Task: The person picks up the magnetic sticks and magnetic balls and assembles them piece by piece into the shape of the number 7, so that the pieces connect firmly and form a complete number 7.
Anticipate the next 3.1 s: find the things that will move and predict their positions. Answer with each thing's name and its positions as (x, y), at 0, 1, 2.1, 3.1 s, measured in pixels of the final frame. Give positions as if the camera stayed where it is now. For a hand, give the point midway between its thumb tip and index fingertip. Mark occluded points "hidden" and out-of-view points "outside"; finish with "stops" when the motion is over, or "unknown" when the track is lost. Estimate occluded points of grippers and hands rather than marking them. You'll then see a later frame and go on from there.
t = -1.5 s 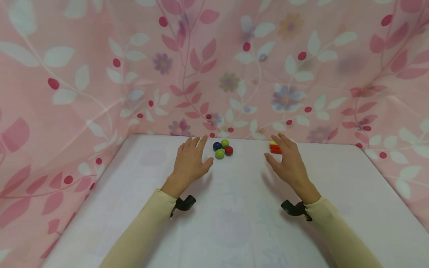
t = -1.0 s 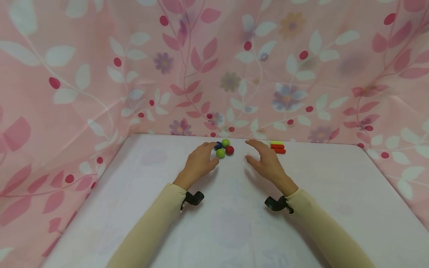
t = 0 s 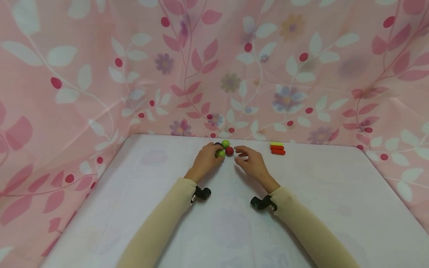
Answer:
green magnetic ball: (221, 153) (215, 162) (213, 176) (213, 176)
left hand: (222, 155) (217, 163) (212, 179) (213, 177)
right hand: (234, 154) (234, 162) (237, 175) (237, 180)

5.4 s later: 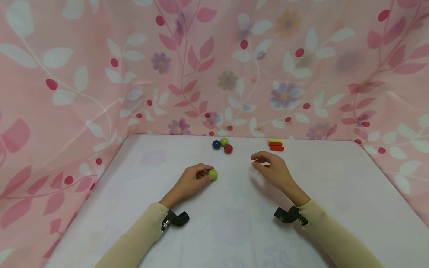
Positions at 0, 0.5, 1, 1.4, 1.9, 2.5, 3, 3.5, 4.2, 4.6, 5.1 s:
right hand: (251, 161) (264, 153) (274, 150) (278, 147) (280, 149) (278, 151) stops

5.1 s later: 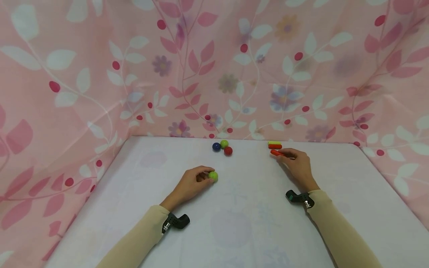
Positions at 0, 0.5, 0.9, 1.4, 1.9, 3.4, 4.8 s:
red magnetic stick: (277, 153) (263, 160) (256, 161) (247, 164) (239, 166) (227, 175) (225, 177)
right hand: (278, 154) (264, 161) (258, 163) (249, 165) (240, 167) (227, 177) (225, 178)

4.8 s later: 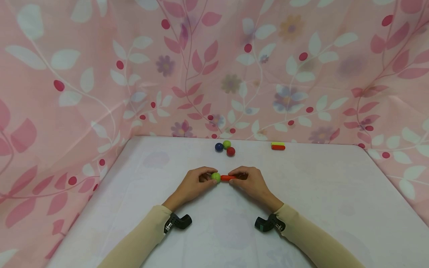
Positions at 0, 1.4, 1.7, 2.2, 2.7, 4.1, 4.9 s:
right hand: (228, 179) (227, 178) (228, 177) (228, 176) (227, 180) (231, 174) (244, 163)

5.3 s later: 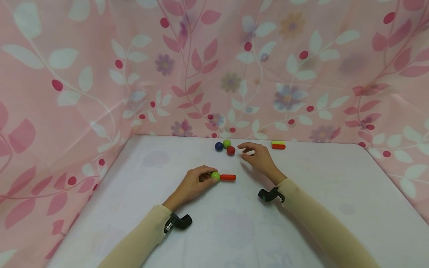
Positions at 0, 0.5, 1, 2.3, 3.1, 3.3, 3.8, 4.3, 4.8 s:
red magnetic ball: (231, 150) (231, 150) (231, 151) (234, 154) (236, 157) (236, 160) (238, 164) (239, 168) (240, 173)
right hand: (238, 152) (232, 149) (229, 152) (232, 154) (234, 158) (234, 160) (236, 164) (237, 169) (239, 173)

